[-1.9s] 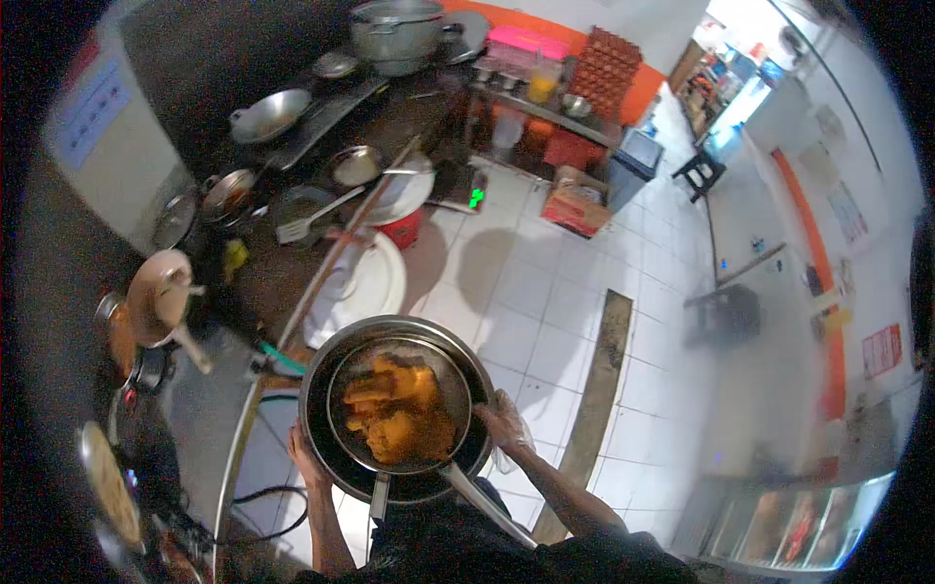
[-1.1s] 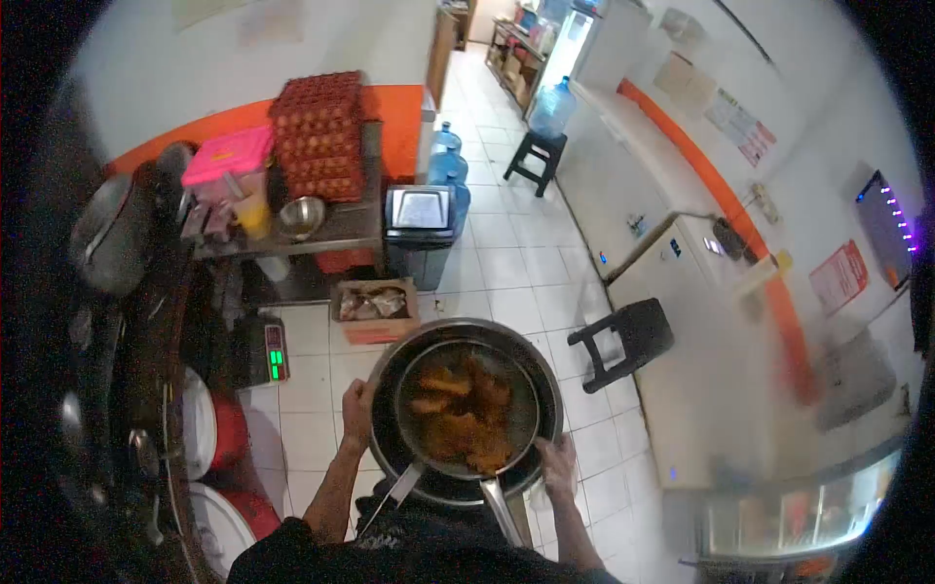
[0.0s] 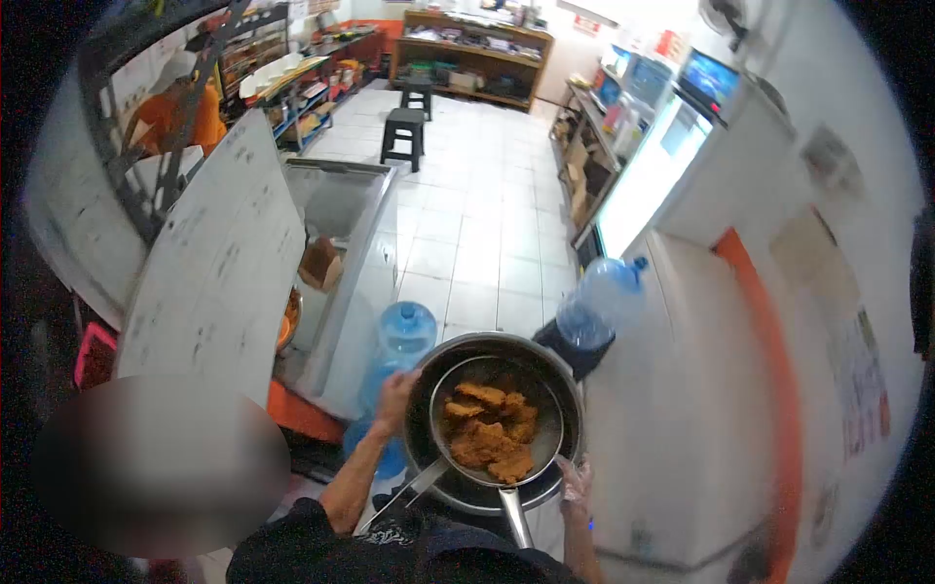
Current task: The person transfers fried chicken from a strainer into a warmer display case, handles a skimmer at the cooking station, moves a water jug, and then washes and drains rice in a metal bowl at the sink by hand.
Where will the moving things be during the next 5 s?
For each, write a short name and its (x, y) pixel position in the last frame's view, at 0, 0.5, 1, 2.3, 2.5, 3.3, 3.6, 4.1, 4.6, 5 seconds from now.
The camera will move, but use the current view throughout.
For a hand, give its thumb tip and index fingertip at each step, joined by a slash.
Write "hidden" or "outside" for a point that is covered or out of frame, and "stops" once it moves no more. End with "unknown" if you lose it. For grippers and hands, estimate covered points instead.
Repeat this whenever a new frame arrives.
large steel bowl: (492, 423) (494, 207) (457, 122) (325, 77) (312, 79) (288, 88) stops
long-handled mesh strainer: (495, 420) (496, 204) (457, 121) (325, 77) (312, 79) (287, 88) stops
metal wire tongs: (412, 492) (458, 254) (449, 149) (332, 85) (320, 84) (300, 86) (299, 88) stops
left hand: (417, 368)/(418, 380) (440, 181)/(435, 195) (416, 117)/(415, 127) (305, 80)/(306, 84) (294, 83)/(295, 87) (274, 94)/(276, 97) stops
right hand: (559, 453)/(577, 445) (543, 219)/(547, 223) (490, 122)/(493, 124) (343, 71)/(345, 74) (328, 72)/(330, 75) (299, 80)/(300, 83) (298, 82)/(299, 86) (275, 58)/(279, 59) (277, 58)/(278, 60) (274, 64)/(273, 65)

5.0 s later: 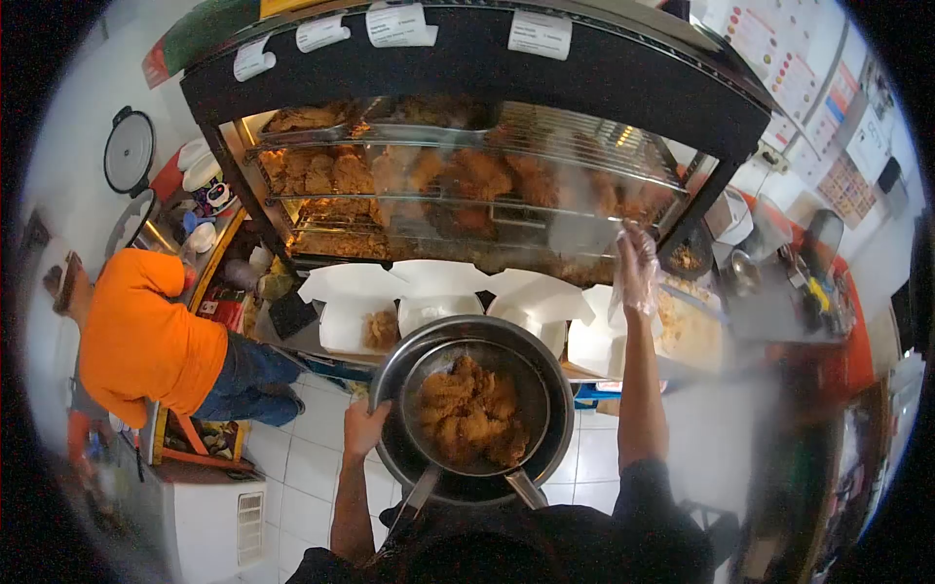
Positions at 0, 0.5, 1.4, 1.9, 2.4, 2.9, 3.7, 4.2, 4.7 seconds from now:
sliding glass door: (526, 190) (450, 181) (419, 180) (354, 184) (358, 203) stops
fried chicken piece: hidden hidden hidden (435, 391) (437, 383) (429, 389) (583, 165) (526, 121) (526, 121)
right hand: (622, 232)/(626, 223) (612, 217)/(655, 216) (501, 227)/(550, 205) (434, 254)/(471, 208) (480, 390)/(474, 364) (445, 409)/(413, 372) (615, 147)/(591, 149) (536, 166)/(550, 141) (484, 385)/(492, 366)

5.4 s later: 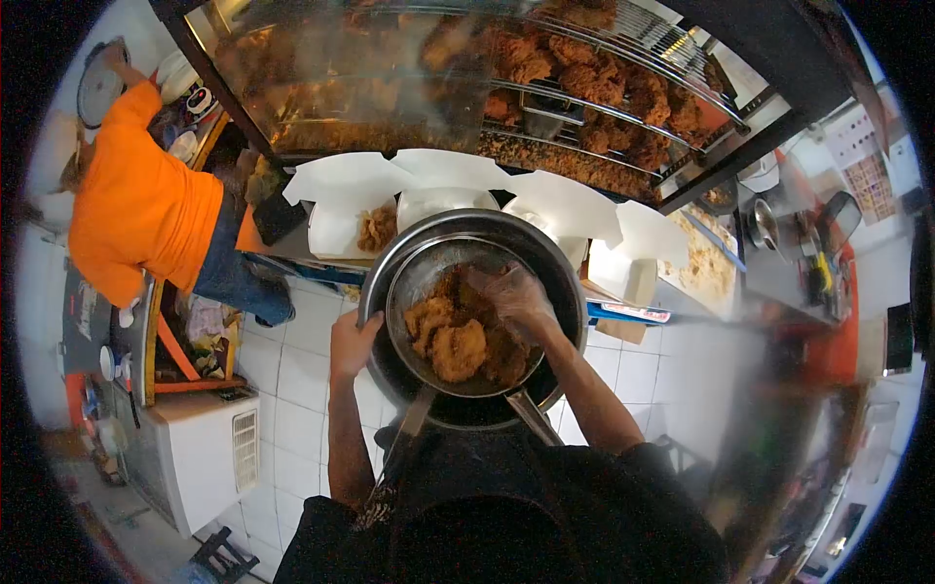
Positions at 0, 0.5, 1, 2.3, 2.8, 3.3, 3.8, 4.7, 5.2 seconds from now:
fried chicken pieces: (485, 295) (565, 210) (688, 61) hidden hidden hidden hidden hidden hidden
fried chicken piece: (504, 358) (510, 351) (508, 353) (507, 349) (506, 353) (716, 83) hidden hidden hidden
fried chicken piece: (459, 352) (459, 348) (462, 349) (453, 338) (452, 337) (464, 337) (467, 334) (466, 321) (518, 304)
right hand: (485, 272)/(486, 267) (597, 205)/(594, 191) (689, 69)/(687, 43) (512, 345)/(511, 328) (514, 343)/(517, 334) (734, 100)/(726, 93) (560, 213)/(559, 185) (474, 325)/(481, 294) (522, 318)/(522, 287)

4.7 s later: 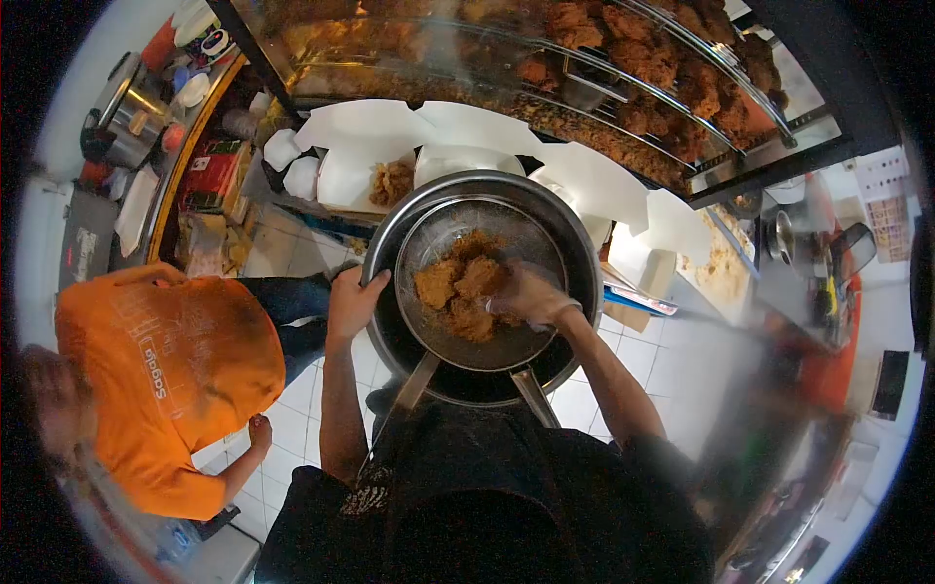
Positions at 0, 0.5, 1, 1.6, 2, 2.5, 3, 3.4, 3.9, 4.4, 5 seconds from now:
large steel bowl: (481, 289) (480, 288) (486, 289) (487, 290) (486, 286) (485, 289) (487, 293) (487, 292) (491, 297) (471, 361) (325, 519)
long-handled mesh strainer: (482, 285) (481, 284) (485, 285) (488, 285) (486, 283) (487, 285) (488, 287) (486, 287) (491, 293) (471, 358) (322, 515)
metal wire tongs: (405, 400) (406, 399) (404, 402) (407, 403) (405, 405) (406, 402) (407, 400) (406, 403) (417, 415) (432, 483) (367, 582)
fried chicken piece: (479, 292) (538, 282) (796, 107) (774, 71) hidden hidden hidden hidden hidden hidden hidden
fried chicken piece: (435, 283) (442, 282) (445, 280) (454, 285) (450, 284) (449, 296) (702, 98) (771, 77) hidden hidden hidden
left hand: (386, 270)/(377, 278) (385, 270)/(380, 275) (386, 269)/(377, 281) (388, 274)/(383, 279) (388, 271)/(383, 270) (387, 271)/(381, 275) (387, 272)/(378, 282) (387, 273)/(380, 277) (390, 283)/(383, 284) (373, 380)/(370, 380) (295, 539)/(299, 535)
right hand: (487, 297)/(497, 265) (541, 298)/(544, 264) (780, 115)/(788, 97) (777, 44)/(791, 40) (611, 168)/(626, 152) (468, 279)/(458, 268) (733, 114)/(719, 93) (771, 61)/(781, 57) (584, 282)/(592, 274) (576, 321)/(581, 316) (351, 482)/(363, 466)

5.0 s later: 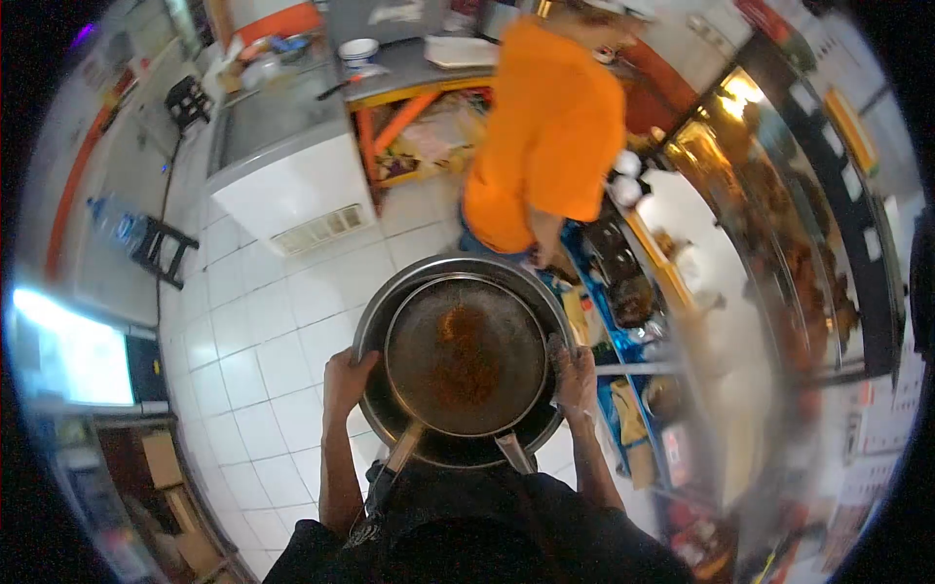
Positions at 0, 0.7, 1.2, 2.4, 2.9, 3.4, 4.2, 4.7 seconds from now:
large steel bowl: (463, 362) (212, 268) (150, 220) (192, 87) (223, 44) (265, 15) outside outside
long-handled mesh strainer: (466, 356) (217, 268) (153, 222) (195, 88) (225, 46) (267, 16) outside outside
metal wire tongs: (396, 460) (198, 349) (129, 275) (159, 111) (196, 61) (238, 25) outside outside
left hand: (375, 351)/(370, 355) (151, 293)/(158, 304) (109, 242)/(112, 251) (169, 82)/(169, 84) (204, 41)/(203, 44) (246, 8)/(246, 11) outside outside
right hand: (565, 348)/(570, 350) (227, 192)/(243, 196) (156, 159)/(169, 159) (196, 68)/(201, 70) (228, 25)/(233, 26) (271, 4)/(274, 6) outside outside

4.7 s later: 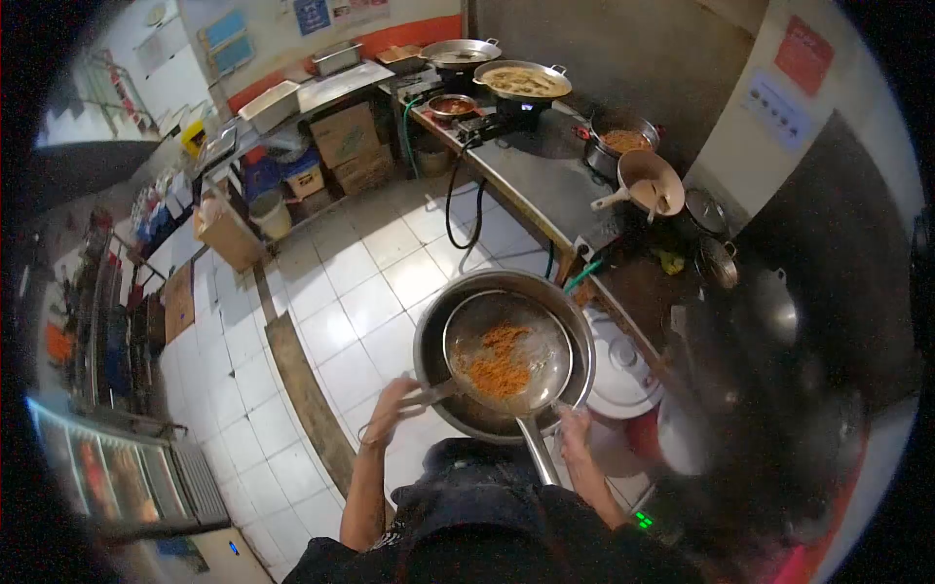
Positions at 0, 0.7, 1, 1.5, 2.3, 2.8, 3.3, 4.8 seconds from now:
large steel bowl: (504, 356) (537, 195) (562, 162) (562, 162) (562, 162) (562, 162) (562, 162) hidden
long-handled mesh strainer: (507, 353) (539, 198) (565, 167) (565, 167) (565, 167) (565, 167) (565, 167) hidden
metal wire tongs: (419, 401) (476, 186) (508, 157) (508, 157) (508, 157) (508, 157) hidden hidden
round fried patties: hidden hidden hidden hidden (609, 119) (641, 121) (458, 422) outside
left hand: (404, 372)/(418, 384) (378, 343)/(374, 349) (367, 213)/(364, 219) (429, 180)/(423, 187) (432, 184)/(425, 192) (404, 218)/(400, 220) (432, 197)/(430, 203) outside
right hand: (558, 402)/(562, 396) (555, 207)/(558, 208) (575, 183)/(579, 190) (581, 145)/(587, 149) (610, 119)/(616, 121) (642, 116)/(646, 121) (480, 411)/(479, 412) outside

